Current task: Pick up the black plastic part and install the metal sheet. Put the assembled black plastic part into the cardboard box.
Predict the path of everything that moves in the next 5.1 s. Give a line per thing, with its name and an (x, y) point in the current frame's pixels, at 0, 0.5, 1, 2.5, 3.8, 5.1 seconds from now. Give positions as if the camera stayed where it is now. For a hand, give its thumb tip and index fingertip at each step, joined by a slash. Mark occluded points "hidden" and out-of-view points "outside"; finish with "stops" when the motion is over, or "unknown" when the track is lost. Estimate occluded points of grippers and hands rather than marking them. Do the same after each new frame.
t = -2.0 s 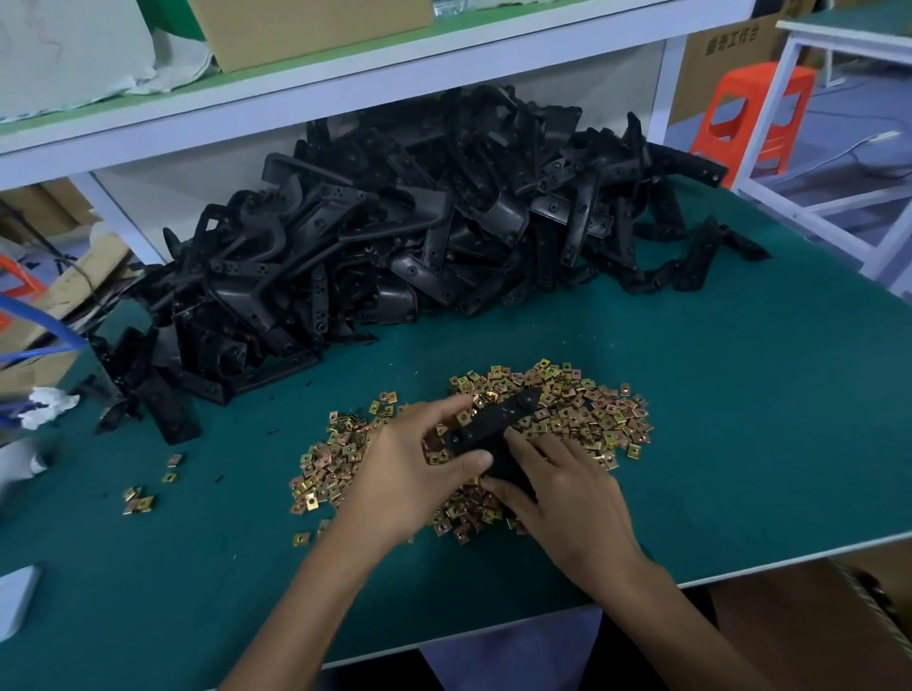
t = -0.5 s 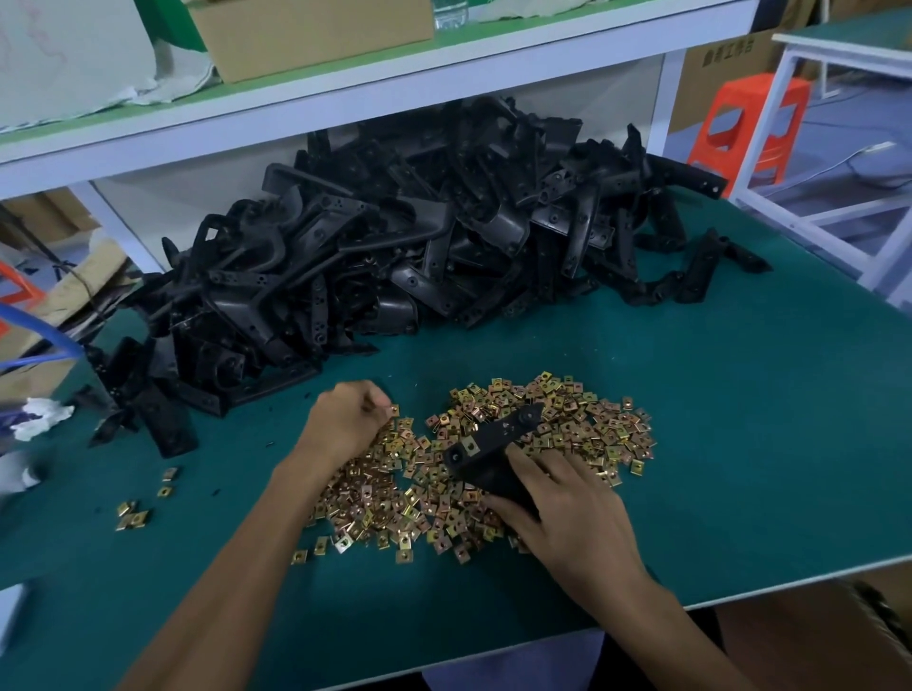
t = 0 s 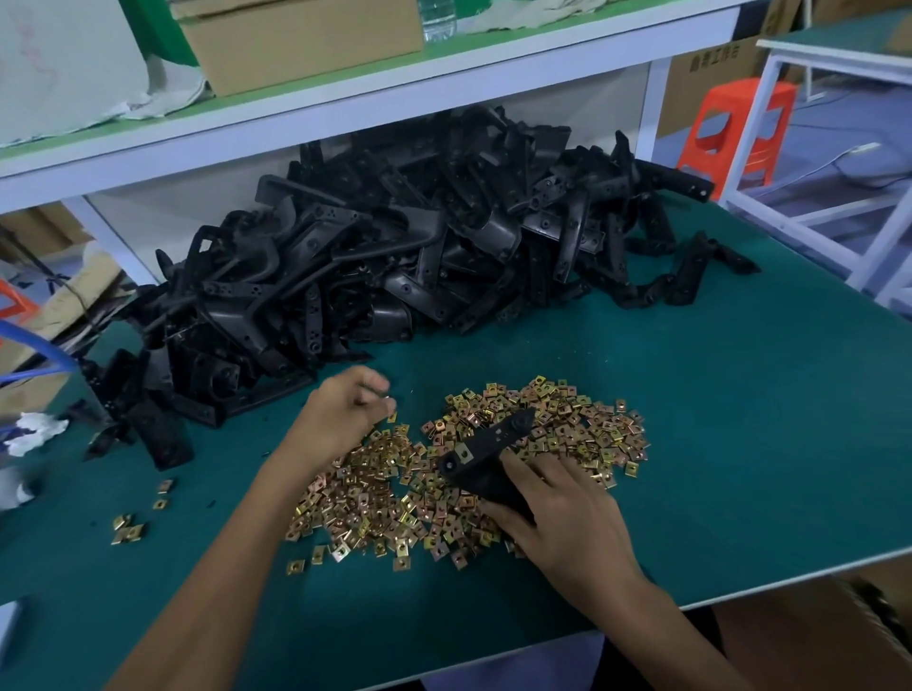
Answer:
black plastic bracket: (490, 459) (484, 462) (484, 463) (563, 445) hidden hidden
small brass metal clip: (463, 453) (457, 460) (456, 461) (529, 434) hidden hidden
small brass metal clip: (390, 415) (486, 417) (491, 419) (574, 422) hidden hidden
left hand: (395, 399)/(390, 393) (484, 413)/(492, 409) (483, 418)/(495, 413) (556, 456)/(540, 427) (520, 349)/(516, 342) (588, 589)/(592, 506)
right hand: (488, 503)/(510, 456) (488, 506)/(509, 455) (487, 507)/(508, 457) (552, 498)/(577, 443) (623, 494)/(624, 470) (592, 434)/(577, 413)

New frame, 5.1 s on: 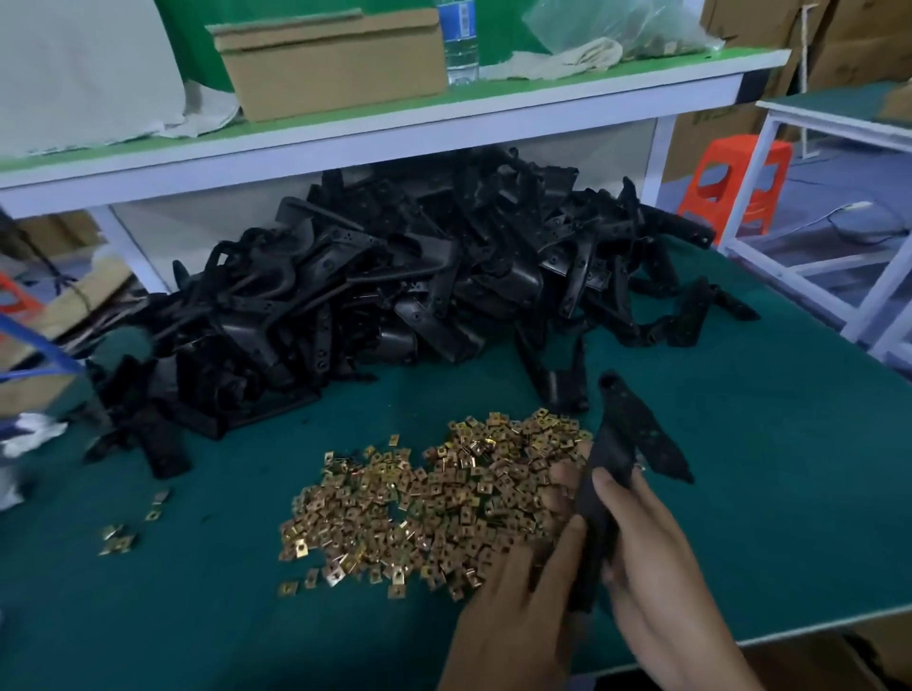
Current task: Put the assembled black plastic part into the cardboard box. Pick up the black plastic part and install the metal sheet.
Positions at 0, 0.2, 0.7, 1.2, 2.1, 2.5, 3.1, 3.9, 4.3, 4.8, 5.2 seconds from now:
black plastic bracket: (613, 470) (606, 486) (556, 490) (523, 514) (501, 523) (496, 525) (512, 512) (506, 519) (504, 517) (499, 519) (495, 521)
small brass metal clip: hidden hidden hidden hidden hidden hidden hidden hidden (493, 448) (505, 471) (510, 472)
left hand: (586, 630)/(592, 543) (577, 665)/(587, 592) (385, 430)/(388, 415) (411, 430)/(408, 430) (471, 498)/(488, 487) (483, 515)/(491, 490) (496, 526)/(487, 510) (429, 437)/(433, 436) (482, 455)/(491, 441) (498, 461)/(527, 461) (502, 475)/(507, 470)
right hand: (595, 470)/(581, 448) (580, 483)/(578, 469) (528, 542)/(543, 511) (516, 563)/(525, 509) (491, 571)/(509, 513) (489, 572)/(511, 520) (498, 563)/(520, 512) (498, 554)/(522, 512) (498, 563)/(524, 513) stops

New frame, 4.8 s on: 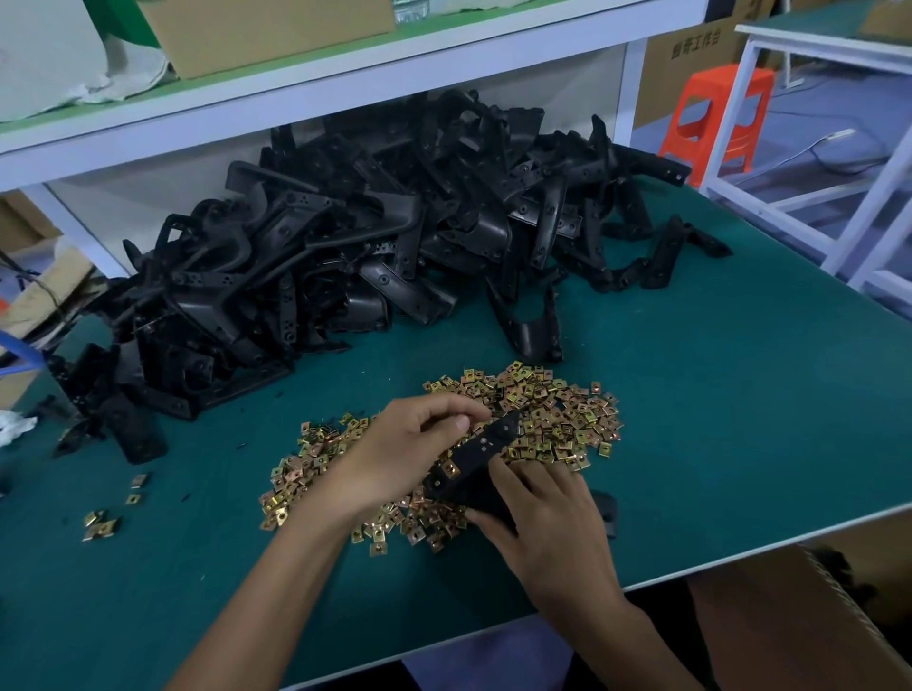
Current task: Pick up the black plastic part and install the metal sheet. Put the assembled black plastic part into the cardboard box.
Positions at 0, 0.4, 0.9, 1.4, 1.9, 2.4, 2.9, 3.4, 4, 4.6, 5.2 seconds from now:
black plastic bracket: (476, 472) (472, 474) (472, 474) (471, 478) (470, 481) (468, 483) (477, 467) (481, 462) (556, 450) outside hidden
small brass metal clip: (449, 467) (447, 469) (445, 469) (444, 476) (445, 477) (441, 485) (446, 480) (451, 475) (525, 435) outside hidden
small brass metal clip: (475, 423) (480, 424) (483, 426) (478, 432) (474, 438) (469, 444) (473, 443) (486, 450) (575, 426) outside hidden
left hand: (468, 415)/(496, 412) (472, 427)/(477, 422) (479, 425)/(485, 421) (479, 419)/(499, 393) (477, 430)/(494, 413) (473, 438)/(486, 428) (499, 461)/(476, 432) (490, 463)/(477, 453) (539, 462)/(516, 428) (813, 650)/(860, 641) (547, 394)/(554, 400)
right hand: (476, 514)/(498, 462) (475, 515)/(497, 463) (475, 517)/(497, 461) (473, 515)/(493, 464) (469, 515)/(489, 466) (468, 521)/(487, 472) (466, 513)/(486, 471) (479, 505)/(492, 478) (534, 508)/(564, 453) outside (767, 511)/(759, 494)

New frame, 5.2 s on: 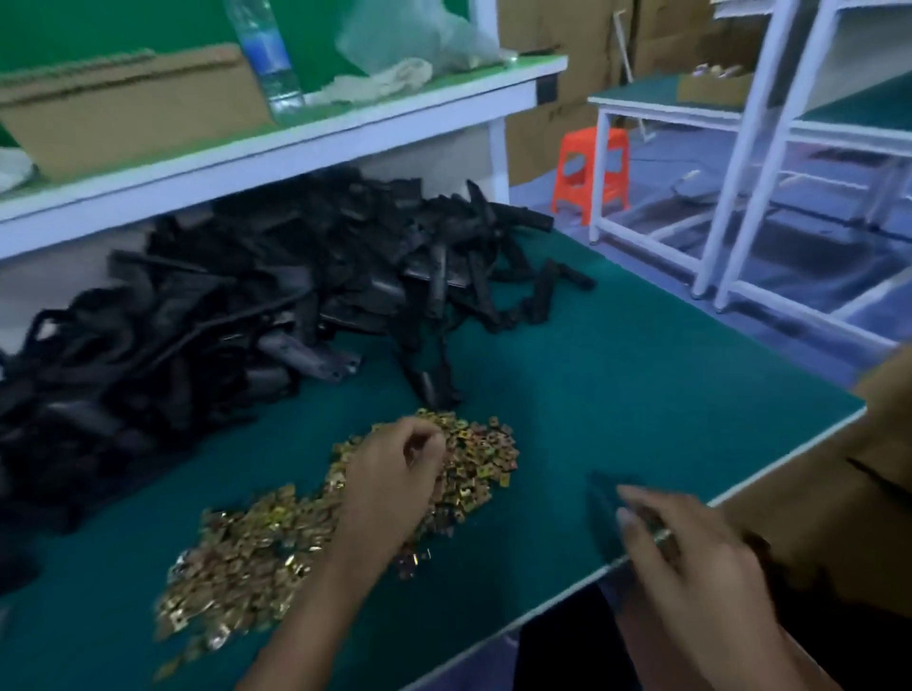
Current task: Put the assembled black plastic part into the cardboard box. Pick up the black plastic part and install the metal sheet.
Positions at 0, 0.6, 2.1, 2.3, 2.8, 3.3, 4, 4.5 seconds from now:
black plastic bracket: (432, 379) (398, 359) (395, 531) (392, 532) (382, 525) (381, 530) stops
small brass metal clip: hidden hidden hidden hidden (313, 494) (347, 514) (348, 518) (347, 522)
left hand: (438, 437)/(445, 442) (423, 368)/(404, 369) (299, 456)/(301, 470) (286, 472)/(297, 461) (303, 498)/(320, 483) (334, 526)/(345, 518) (335, 524)/(343, 521) (342, 526)/(349, 523)
right hand: (628, 510)/(625, 496) (517, 525)/(507, 511) (396, 576)/(419, 523) (395, 579)/(412, 520) (390, 568)/(409, 515) (393, 572)/(410, 518) stops

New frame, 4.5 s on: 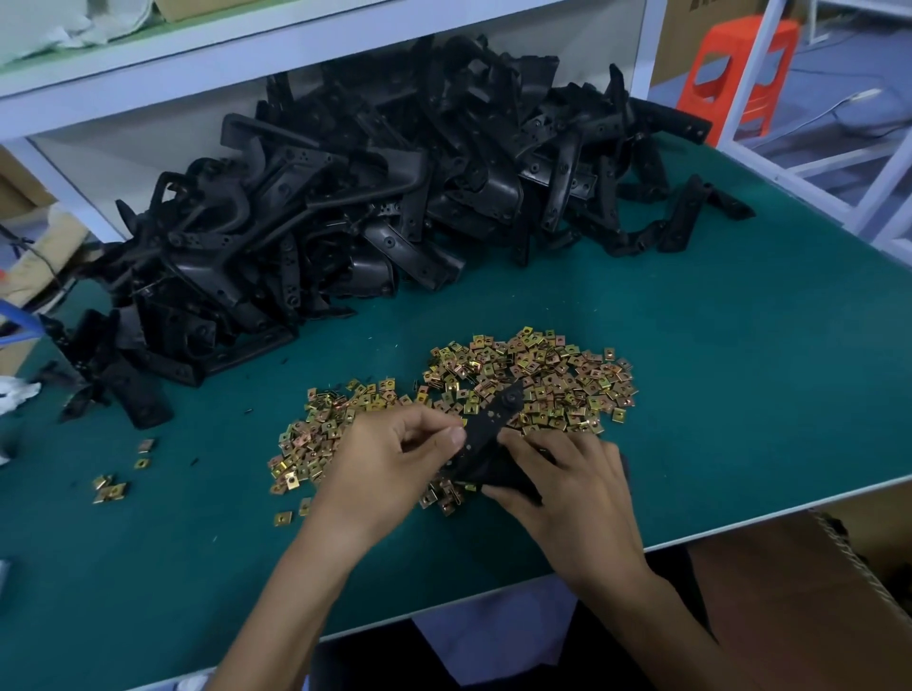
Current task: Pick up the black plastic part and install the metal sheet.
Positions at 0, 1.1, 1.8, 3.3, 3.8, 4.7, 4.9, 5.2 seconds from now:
black plastic bracket: (486, 447) (496, 434) (495, 435) (491, 442) (497, 443) (495, 442) (495, 442) (495, 424)
small brass metal clip: (462, 426) (470, 433) (470, 430) (464, 444) hidden hidden hidden (463, 432)
small brass metal clip: hidden hidden (435, 372) (498, 390) (505, 392) (499, 386) (500, 389) (500, 404)
left hand: (456, 429)/(464, 428) (428, 388)/(414, 400) (440, 394)/(440, 352) (489, 391)/(503, 388) (492, 390)/(503, 385) (487, 386)/(497, 381) (489, 393)/(498, 390) (519, 431)/(502, 388)

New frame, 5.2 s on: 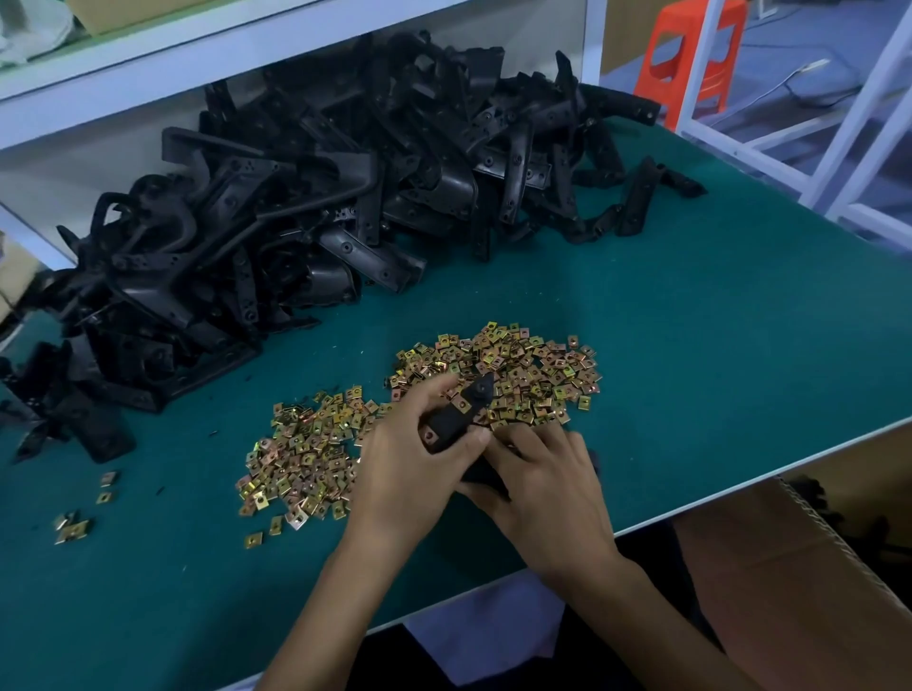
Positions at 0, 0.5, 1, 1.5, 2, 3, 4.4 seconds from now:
black plastic bracket: (460, 423) (468, 426) (469, 446) (464, 439) stops
small brass metal clip: (429, 435) (437, 432) (438, 457) (435, 446) (434, 444) (432, 448) (432, 451)
left hand: (483, 429)/(463, 387) (481, 427)/(460, 386) (322, 353)/(339, 371) (129, 453)/(117, 444) (415, 371)/(402, 392) (448, 388)/(455, 383) (368, 368)/(384, 374)

